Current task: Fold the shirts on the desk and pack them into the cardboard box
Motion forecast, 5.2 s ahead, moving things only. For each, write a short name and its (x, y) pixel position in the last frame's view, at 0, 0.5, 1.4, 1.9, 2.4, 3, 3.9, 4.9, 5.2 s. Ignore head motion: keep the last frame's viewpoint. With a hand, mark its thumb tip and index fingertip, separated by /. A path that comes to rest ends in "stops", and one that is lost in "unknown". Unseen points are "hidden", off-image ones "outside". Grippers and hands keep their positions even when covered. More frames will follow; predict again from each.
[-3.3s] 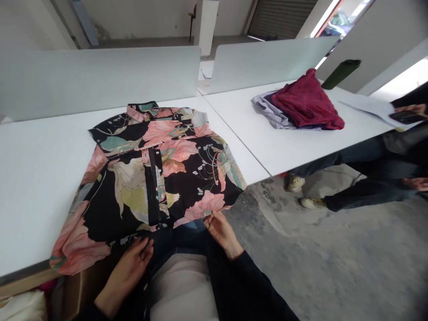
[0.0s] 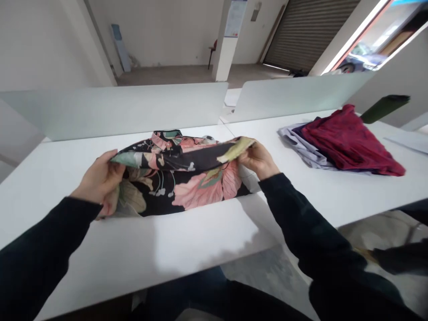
black floral shirt: (184, 177) (177, 170) (180, 178) (192, 203) (187, 206) (184, 210) stops
left hand: (119, 146)/(122, 147) (133, 136)/(135, 141) (112, 204)/(105, 191) (120, 226)/(121, 205) (78, 206)/(75, 194) (153, 168)/(161, 160) (143, 159)/(141, 158) (99, 241)/(95, 224) (115, 252)/(110, 225)
right hand: (240, 140)/(239, 140) (217, 135)/(217, 135) (249, 186)/(243, 177) (261, 193)/(253, 185) (242, 171)/(235, 168) (206, 158)/(199, 153) (211, 151)/(208, 146) (268, 211)/(264, 195) (268, 207)/(268, 193)

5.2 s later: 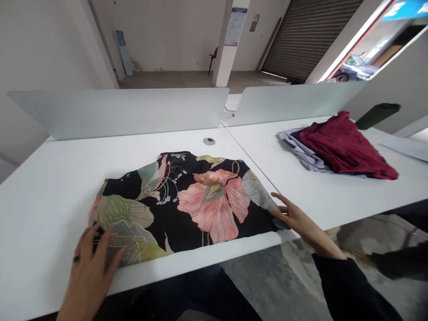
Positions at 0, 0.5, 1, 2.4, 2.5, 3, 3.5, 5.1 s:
black floral shirt: (184, 207) (184, 207) (184, 208) (146, 215) (148, 215) (141, 216) (134, 228) (89, 308)
left hand: (118, 248)/(113, 221) (189, 267)/(193, 239) (199, 280)/(202, 245) (100, 257)/(109, 241) (100, 261)/(101, 241) (74, 274)/(63, 256) (58, 298)/(49, 277) unknown
right hand: (268, 207)/(268, 194) (269, 200)/(270, 187) (261, 199)/(258, 188) (139, 232)/(130, 224) (160, 226)/(151, 220) (185, 206)/(187, 207) (169, 251)/(168, 246) (109, 227)/(129, 187)

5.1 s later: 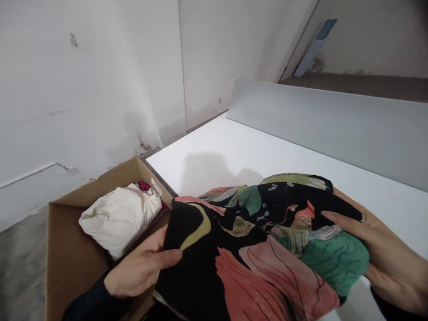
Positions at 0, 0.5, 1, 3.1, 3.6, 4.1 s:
black floral shirt: (257, 245) (130, 217) (115, 217) (132, 212) (128, 212) hidden
left hand: (183, 252)/(195, 221) (63, 234)/(71, 207) (90, 240)/(89, 227) (112, 225)/(104, 224) (127, 215)/(119, 209) (284, 237)/(293, 216)
right hand: (310, 213)/(311, 187) (177, 177)/(178, 158) (154, 209)/(143, 189) (171, 270)/(169, 264) (181, 261)/(175, 256) (357, 301)/(344, 302)

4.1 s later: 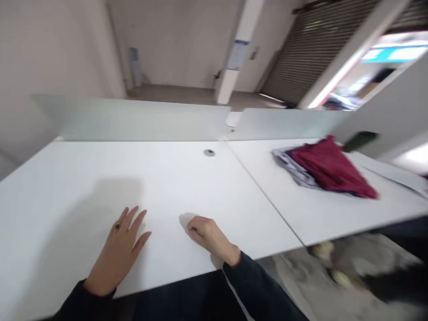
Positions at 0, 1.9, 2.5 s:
lavender striped shirt: (294, 169) (287, 161) (280, 154)
left hand: (146, 233)/(146, 211) (205, 213)/(206, 202) (204, 209)/(205, 201)
right hand: (194, 229)/(190, 236) (317, 166)/(322, 161) (317, 111)/(306, 115)

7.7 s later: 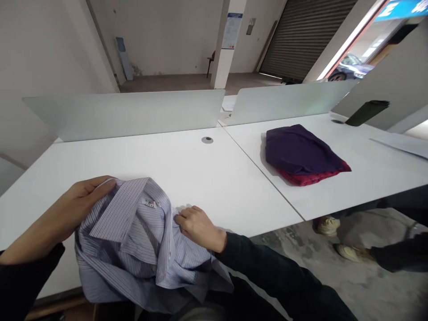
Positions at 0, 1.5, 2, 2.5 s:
lavender striped shirt: (144, 245) hidden hidden (177, 187)

